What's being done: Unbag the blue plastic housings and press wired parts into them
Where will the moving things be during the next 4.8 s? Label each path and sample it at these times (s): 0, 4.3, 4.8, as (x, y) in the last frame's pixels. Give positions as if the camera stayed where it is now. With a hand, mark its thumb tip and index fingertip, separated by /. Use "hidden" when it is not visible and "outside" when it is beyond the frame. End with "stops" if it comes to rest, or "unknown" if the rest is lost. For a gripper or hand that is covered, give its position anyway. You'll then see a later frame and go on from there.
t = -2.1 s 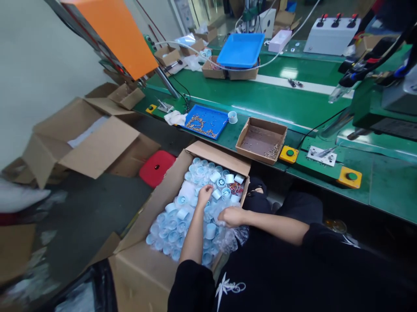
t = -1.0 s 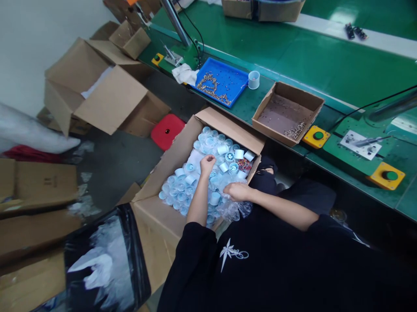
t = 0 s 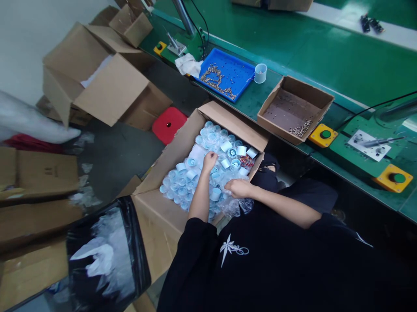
crumpled clear plastic bags: (237, 205) (252, 186) (111, 265)
left hand: (218, 154)/(217, 155) (237, 181)/(256, 175) (70, 279)/(104, 253)
right hand: (231, 192)/(228, 192) (254, 197)/(251, 194) (206, 224)/(194, 223)

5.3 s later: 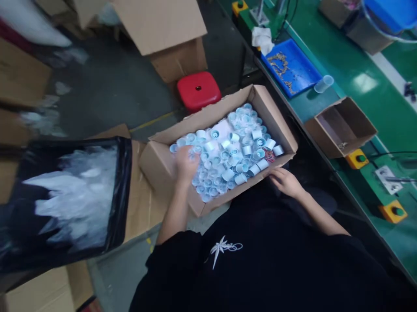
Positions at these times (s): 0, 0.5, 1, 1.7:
right hand: (270, 178)/(263, 173) (253, 176)/(252, 172) (250, 148)/(251, 132) (253, 140)/(254, 124)

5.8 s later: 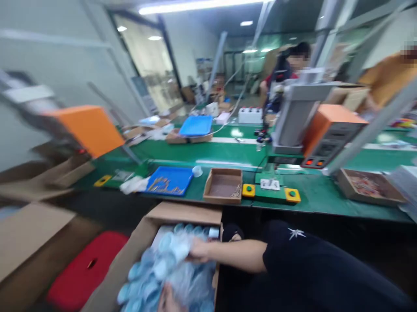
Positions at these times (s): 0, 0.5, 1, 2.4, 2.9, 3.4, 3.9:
crumpled clear plastic bags: hidden hidden (165, 290) (195, 278) (186, 288) outside (185, 303)

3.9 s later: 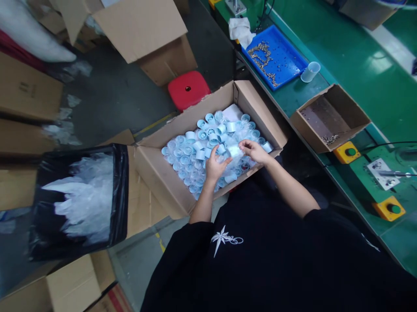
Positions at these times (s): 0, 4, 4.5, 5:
crumpled clear plastic bags: (227, 168) hidden (237, 172) (237, 173)

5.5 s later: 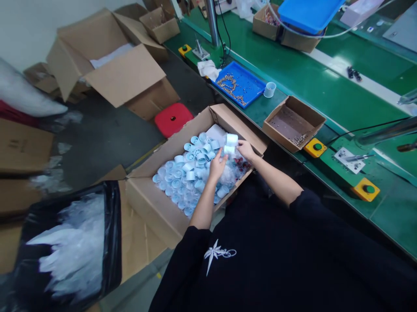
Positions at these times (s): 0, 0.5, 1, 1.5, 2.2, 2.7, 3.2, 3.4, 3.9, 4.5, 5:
crumpled clear plastic bags: (226, 174) (219, 160) (221, 153) (224, 148) (219, 150) (197, 142) (213, 176) (215, 172) (197, 161) (200, 177) (209, 162)
handful of light blue plastic housings: (231, 143) (238, 137) (246, 130) (246, 129) (238, 127) hidden hidden hidden hidden hidden hidden
light blue plastic housing: hidden hidden hidden hidden hidden hidden (219, 145) (215, 153) hidden hidden hidden
left hand: (227, 156)/(224, 152) (220, 143)/(217, 140) (218, 135)/(218, 137) (229, 134)/(227, 134) (223, 135)/(219, 130) (195, 130)/(193, 132) (210, 158)/(209, 156) (212, 156)/(206, 150) (189, 150)/(191, 151) (193, 161)/(192, 165) (206, 149)/(208, 148)

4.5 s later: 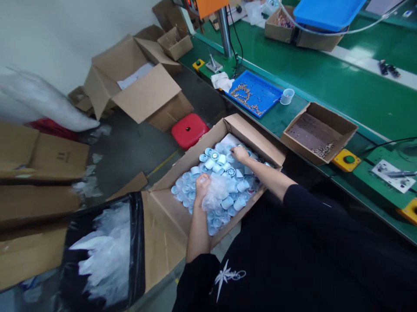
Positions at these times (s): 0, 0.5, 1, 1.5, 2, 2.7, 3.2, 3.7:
crumpled clear plastic bags: (217, 192) (225, 175) (223, 175) (217, 187) (207, 168) (213, 178) (214, 194) (241, 190)
left hand: (210, 175)/(209, 178) (223, 162)/(224, 161) (218, 161)/(217, 157) (212, 172)/(210, 169) (200, 158)/(200, 159) (203, 170)/(201, 175) (204, 190)/(199, 194) (232, 176)/(229, 174)
right hand: (226, 155)/(228, 154) (242, 162)/(243, 163) (228, 155)/(226, 153) (224, 152)/(224, 151) (240, 160)/(235, 150) (238, 189)/(234, 183) (232, 182)/(235, 179) (242, 161)/(240, 159)

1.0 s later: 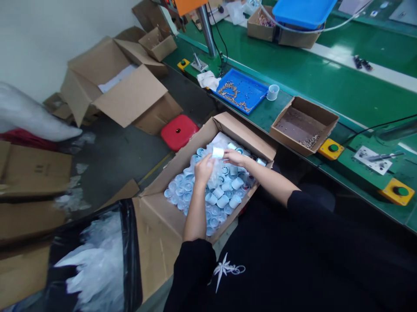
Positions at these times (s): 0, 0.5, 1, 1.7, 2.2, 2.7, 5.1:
crumpled clear plastic bags: (216, 173) (211, 186) (200, 168) (206, 178) (208, 193) (234, 187) hidden
left hand: (210, 161)/(209, 156) (205, 172)/(202, 169) (191, 159)/(192, 160) (196, 171)/(194, 176) (198, 191)/(193, 195) (225, 174)/(222, 172) unknown
right hand: (220, 153)/(218, 152) (216, 151)/(216, 150) (232, 158)/(226, 148) (232, 187)/(229, 182) (226, 181)/(229, 178) (234, 158)/(231, 157) (257, 193)/(255, 189)

